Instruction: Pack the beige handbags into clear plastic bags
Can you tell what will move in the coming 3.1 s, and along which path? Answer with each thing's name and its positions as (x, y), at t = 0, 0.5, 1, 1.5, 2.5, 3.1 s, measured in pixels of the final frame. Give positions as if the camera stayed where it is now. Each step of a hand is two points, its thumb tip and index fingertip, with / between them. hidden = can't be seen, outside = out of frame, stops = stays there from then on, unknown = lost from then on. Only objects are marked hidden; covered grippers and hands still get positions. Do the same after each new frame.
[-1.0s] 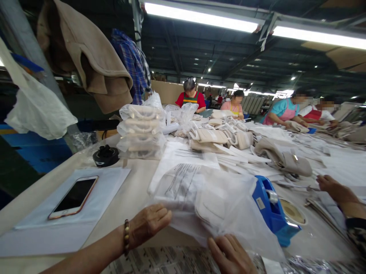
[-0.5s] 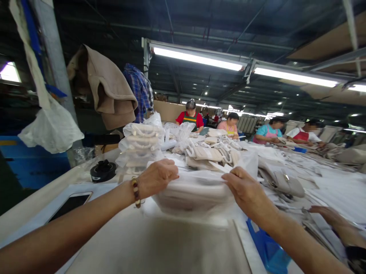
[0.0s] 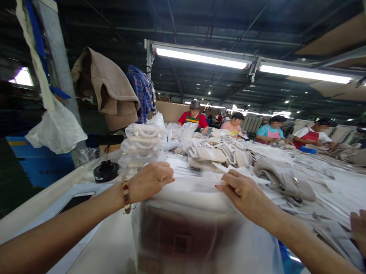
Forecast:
beige handbag in clear plastic bag: (189, 225) (195, 234) (200, 239) (207, 233) (196, 236) (186, 233)
left hand: (170, 178)/(163, 186) (225, 219)/(225, 199) (236, 237)/(238, 218) (205, 197)/(212, 188) (206, 210)/(194, 196) (191, 205)/(187, 199)
right hand: (219, 184)/(226, 194) (222, 191)/(229, 202) (231, 200)/(236, 214) (228, 196)/(228, 207) (210, 212)/(224, 208) (218, 212)/(225, 208)

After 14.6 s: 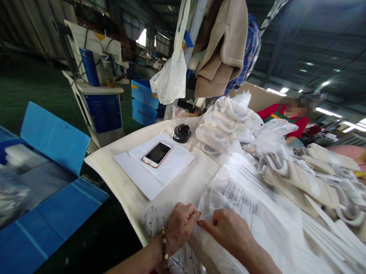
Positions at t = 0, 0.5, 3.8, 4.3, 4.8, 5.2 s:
beige handbag in clear plastic bag: (240, 221) (245, 234) (253, 259) (258, 261) (259, 258) (253, 253)
right hand: (201, 219)/(213, 231) (217, 224)/(215, 225) outside unknown

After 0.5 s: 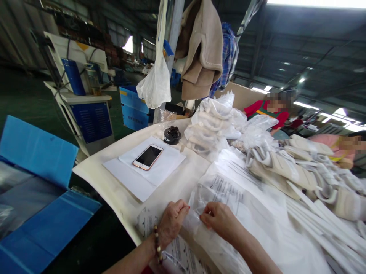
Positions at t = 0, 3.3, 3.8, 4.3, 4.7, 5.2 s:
beige handbag in clear plastic bag: (232, 221) (241, 243) (243, 243) (244, 240) (239, 237) (243, 240)
right hand: (207, 216)/(205, 217) outside unknown

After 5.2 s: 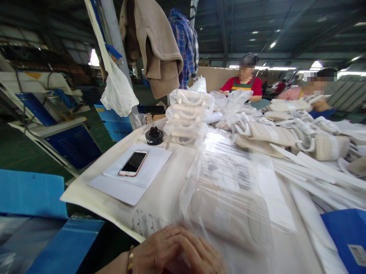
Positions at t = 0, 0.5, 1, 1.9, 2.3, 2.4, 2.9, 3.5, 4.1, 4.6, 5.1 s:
left hand: outside/(192, 253) (179, 230)/(188, 230) (183, 232)/(193, 232) (187, 213)/(185, 225) (186, 204)/(186, 206) (188, 203)/(187, 205) (193, 203)/(204, 201) (219, 212)/(216, 212) (210, 214)/(210, 208) (212, 214)/(211, 208) (215, 211)/(214, 212)

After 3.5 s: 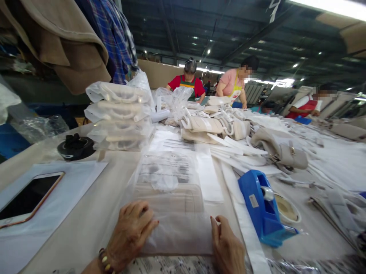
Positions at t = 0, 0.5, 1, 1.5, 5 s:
beige handbag in clear plastic bag: (170, 211) (164, 204) (166, 207) (164, 211) (163, 208)
right hand: (215, 223)/(216, 222) (281, 207)/(276, 216) (296, 254)/(288, 258) (195, 246)/(201, 255) (174, 259)/(175, 254)

